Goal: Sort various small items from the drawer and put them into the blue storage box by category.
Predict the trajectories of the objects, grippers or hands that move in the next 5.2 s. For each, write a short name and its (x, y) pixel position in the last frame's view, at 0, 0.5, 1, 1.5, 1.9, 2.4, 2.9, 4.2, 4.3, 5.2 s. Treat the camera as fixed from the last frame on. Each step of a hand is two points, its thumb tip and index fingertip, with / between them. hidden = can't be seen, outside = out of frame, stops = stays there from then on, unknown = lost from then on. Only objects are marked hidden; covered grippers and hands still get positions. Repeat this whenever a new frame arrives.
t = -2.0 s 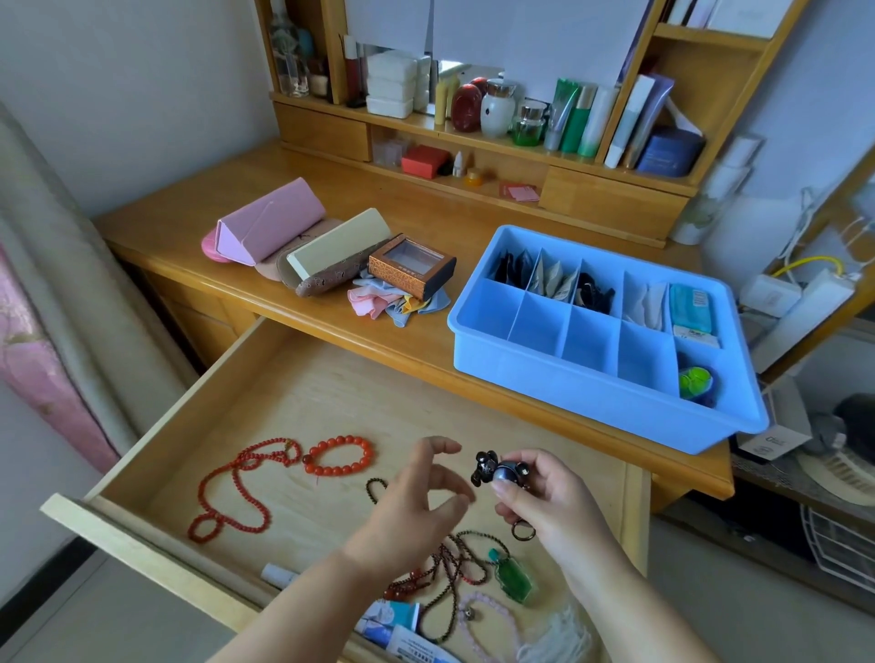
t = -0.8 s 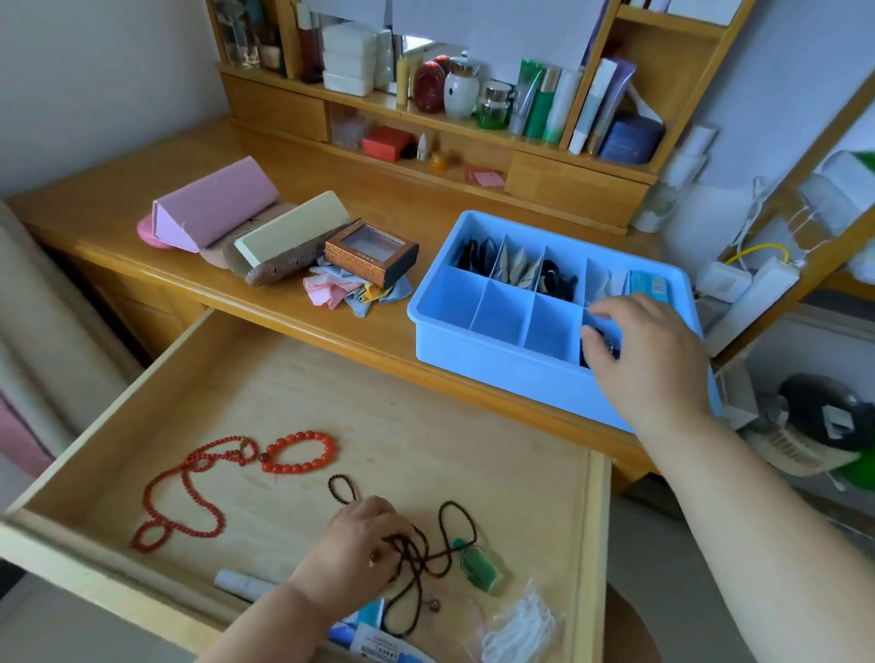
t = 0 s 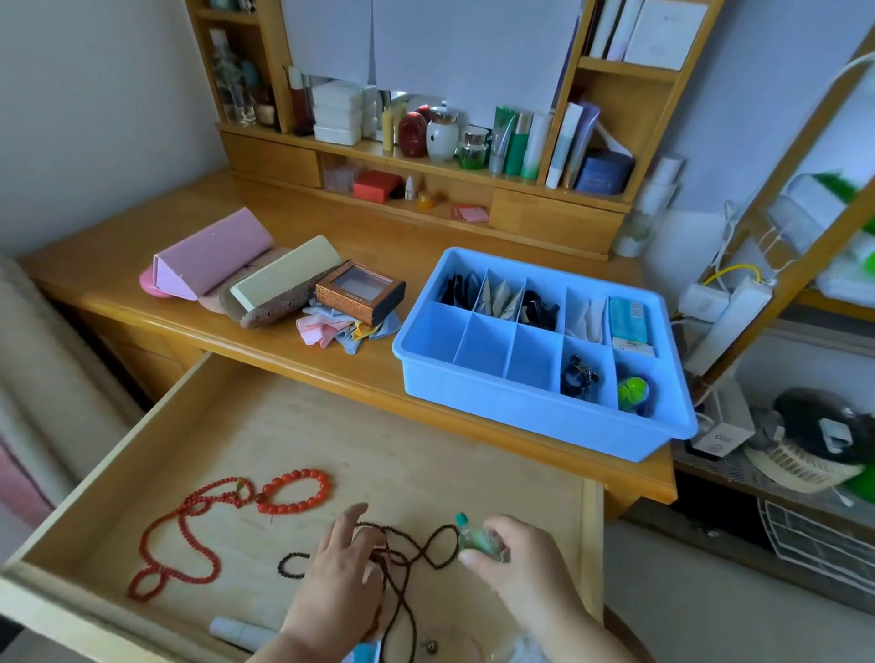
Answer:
small green bottle: (477, 539) (529, 336) (529, 378) (529, 378) (529, 378) (529, 378) hidden hidden hidden hidden
white tube with blue label: outside outside outside outside outside (579, 400) (528, 355) hidden hidden hidden
small blue tube: outside outside outside outside outside outside outside (534, 356) hidden hidden
plain white tube: (243, 633) (243, 633) (243, 633) (243, 633) (243, 633) (243, 633) (243, 633) (285, 649) (287, 648) (577, 321)
dark beaded necklace: (388, 558) (347, 595) stops
left hand: (375, 565)/(386, 542) (377, 557)/(390, 528) (376, 563)/(387, 534) outside outside outside outside/(386, 659) (266, 635)/(279, 621) (271, 645)/(275, 623) (332, 586)/(327, 597)
right hand: (459, 555)/(473, 548) (526, 346)/(533, 330) (538, 345)/(537, 343) (444, 655)/(437, 648) outside (569, 401)/(578, 396) (531, 351)/(525, 349) (538, 350)/(531, 360) (513, 362)/(525, 386) (593, 316)/(595, 311)

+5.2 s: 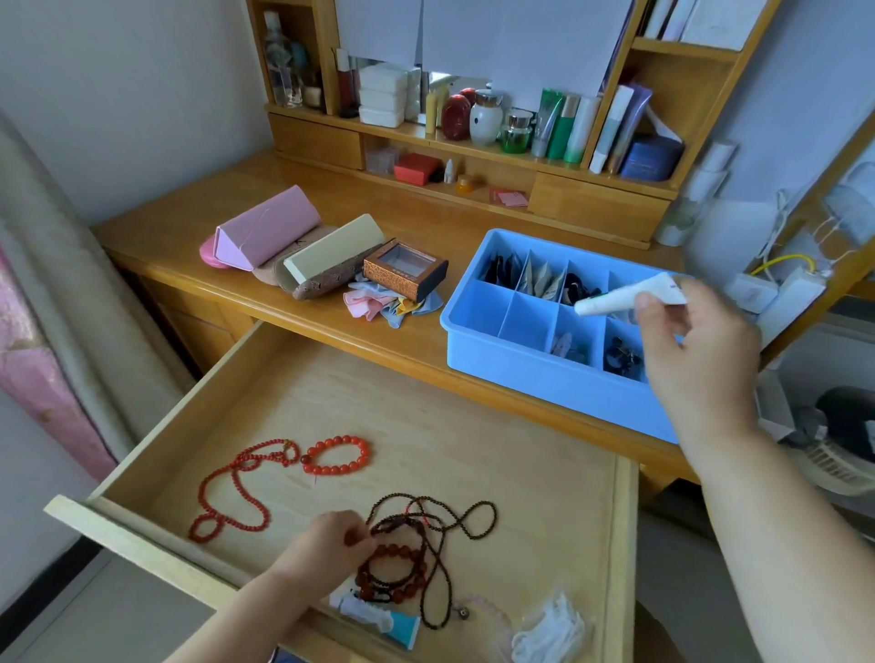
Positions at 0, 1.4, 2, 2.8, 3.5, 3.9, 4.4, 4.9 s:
plain white tube: (632, 295) (572, 345) stops
white tube with teal end: (379, 619) (510, 407) (544, 382) (581, 354) stops
dark beaded necklace: (396, 541) (396, 541) (396, 541) (415, 544) (491, 548) (572, 539) (595, 644) (570, 642)
dark beaded necklace with red accent: (437, 528) (437, 528) (437, 528) (437, 528) (463, 512) (507, 511) (519, 473) (469, 560)
left hand: (374, 542)/(369, 550) (432, 484)/(430, 465) (380, 495)/(386, 478) (404, 527)/(402, 506) (469, 459)/(455, 505) (459, 490)/(458, 496) (380, 419)/(375, 464) (495, 362)/(542, 369)
right hand: (649, 292)/(649, 288) (535, 407)/(535, 395) (560, 340)/(547, 355) (504, 501)/(498, 492) (480, 508)/(480, 454) (558, 476)/(540, 475) (612, 479)/(596, 491) (495, 548)/(495, 552)

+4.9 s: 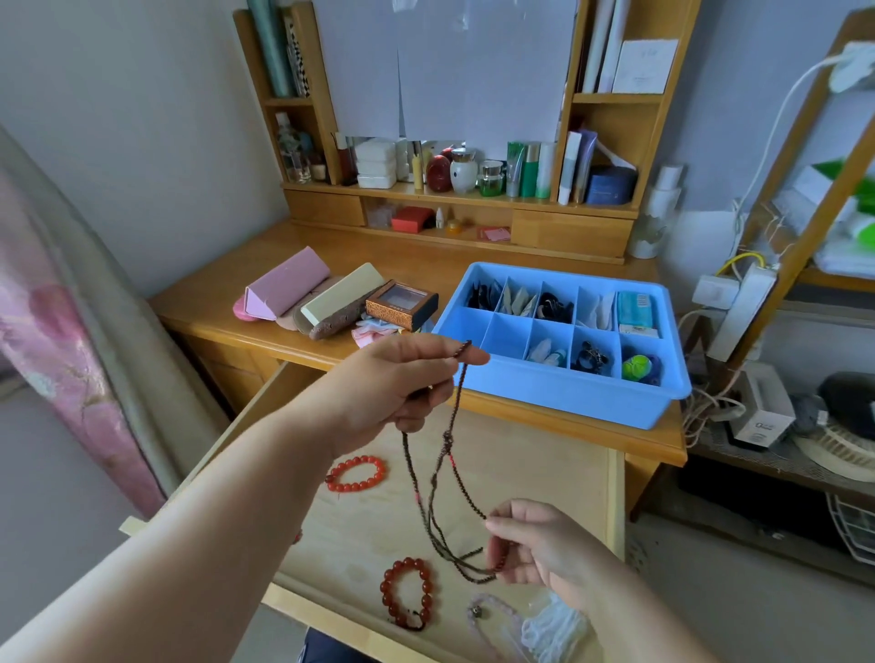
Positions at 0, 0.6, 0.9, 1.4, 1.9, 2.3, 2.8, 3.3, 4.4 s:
dark beaded necklace: (440, 478) (427, 477) (478, 520) (473, 528) (457, 521) (449, 524) (472, 509) (469, 531) (487, 519)
dark beaded necklace with red accent: (448, 519) (480, 530) (493, 546) (486, 551) (481, 541) (466, 537) (495, 530) (529, 539) (519, 521)
left hand: (450, 360)/(484, 361) (370, 378)/(384, 379) (462, 448)/(473, 434) (465, 450)/(482, 470) (452, 441)/(454, 467) (476, 454)/(471, 457) (470, 420)/(485, 446) (478, 424)/(479, 446) (486, 425)/(480, 429)
right hand: (484, 526)/(485, 530) (481, 454)/(465, 453) (469, 454)/(452, 463) (478, 461)/(470, 475) (492, 443)/(487, 465) (478, 453)/(466, 480) (476, 442)/(476, 458) (506, 431)/(497, 457) (493, 427)/(487, 427)

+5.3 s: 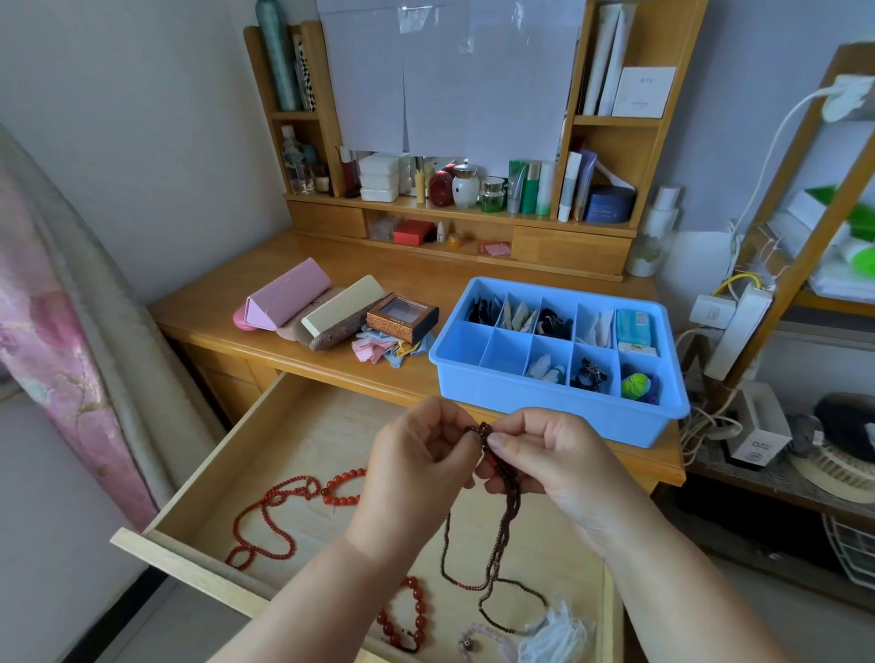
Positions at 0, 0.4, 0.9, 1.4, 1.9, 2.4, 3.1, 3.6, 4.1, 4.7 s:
dark beaded necklace: (481, 533) (481, 528) (465, 562) (432, 548) (375, 554) (380, 552) (405, 537) (398, 519) (400, 509) (406, 503)
dark beaded necklace with red accent: (506, 513) (499, 515) (500, 472) (533, 416) (516, 471) (505, 478) (447, 499) (500, 451) (479, 496) (463, 488)
left hand: (470, 436)/(475, 440) (482, 453)/(485, 453) (472, 500)/(471, 500) (396, 469)/(398, 468) (388, 428)/(389, 435) (383, 439)/(388, 446) (453, 441)/(458, 446) (418, 424)/(420, 443) (415, 402)/(413, 438) (399, 401)/(406, 433)
right hand: (484, 438)/(475, 442) (497, 425)/(497, 441) (526, 392)/(516, 439) (582, 383)/(601, 350) (586, 483)/(596, 424) (627, 440)/(592, 453) (444, 457)/(435, 440) (490, 435)/(491, 451) (459, 441)/(455, 454) (454, 444)/(445, 429)

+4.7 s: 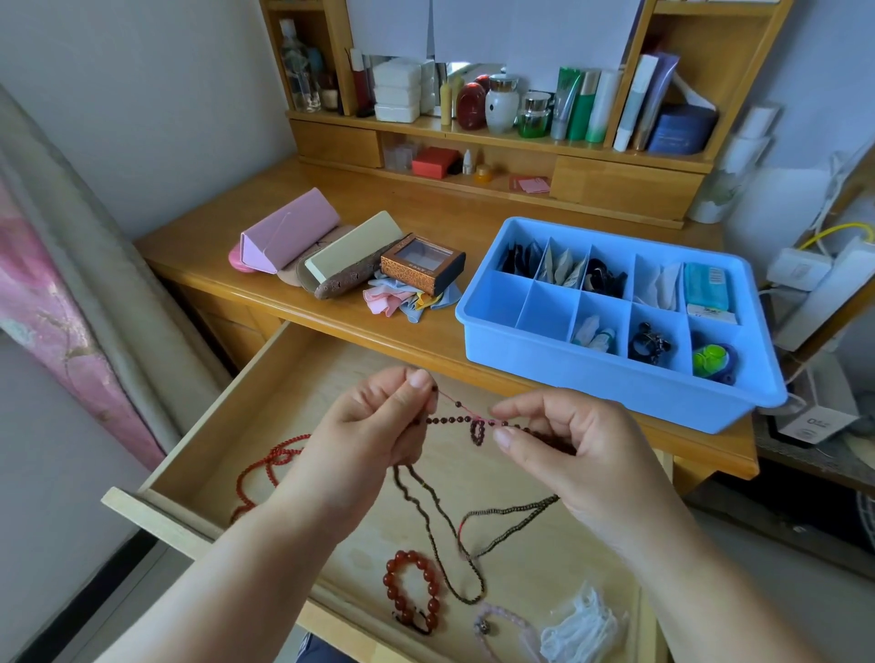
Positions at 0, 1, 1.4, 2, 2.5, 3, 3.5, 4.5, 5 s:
dark beaded necklace: (431, 513) (420, 514) (412, 493) (425, 455) (432, 408) (421, 452) (488, 477) (565, 472) (490, 455)
dark beaded necklace with red accent: (513, 509) (483, 485) (561, 483) (495, 523) (509, 533) stops
left hand: (423, 378)/(431, 421) (445, 390)/(447, 427) (432, 385)/(443, 411) (419, 295)/(438, 316) (357, 228)/(364, 242) (299, 360)/(300, 364) (456, 369)/(457, 393) (554, 471)/(550, 477) (381, 416)/(381, 429)
right hand: (496, 440)/(484, 419) (520, 408)/(499, 420) (520, 414)/(506, 396) (527, 459)/(508, 458) (495, 448)/(495, 466) (576, 449)/(585, 467) (562, 453)/(553, 473) (574, 402)/(524, 426) (622, 426)/(620, 447)

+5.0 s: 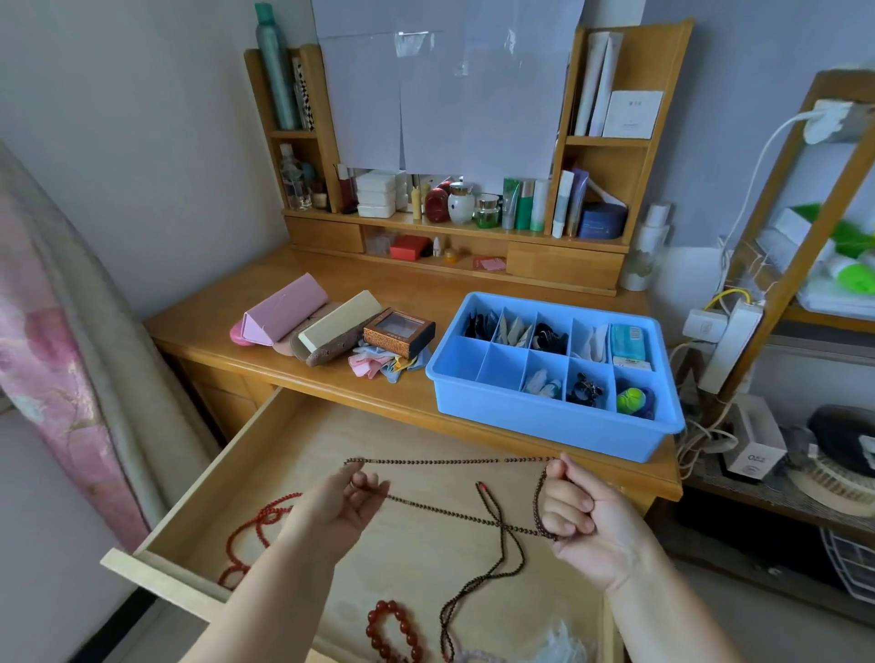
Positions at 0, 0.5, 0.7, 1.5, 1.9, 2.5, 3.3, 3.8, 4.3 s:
dark beaded necklace: (458, 489) (532, 471) (511, 521) (508, 517) (509, 521) (485, 468) (501, 359) (498, 388) (498, 388)
left hand: (365, 463)/(365, 473) (491, 498)/(480, 505) (515, 462)/(483, 474) (487, 501)/(506, 489) (497, 520)/(508, 470) (476, 478)/(465, 454) (383, 527)/(386, 514) (394, 561)/(407, 552) (391, 552)/(404, 542)
right hand: (557, 453)/(555, 468) (561, 425)/(520, 420) (512, 453)/(501, 486) (503, 463)/(471, 482) (502, 508)/(491, 504) (494, 455)/(494, 444) (501, 356)/(499, 351) (465, 464)/(476, 475) (491, 543)/(492, 551)

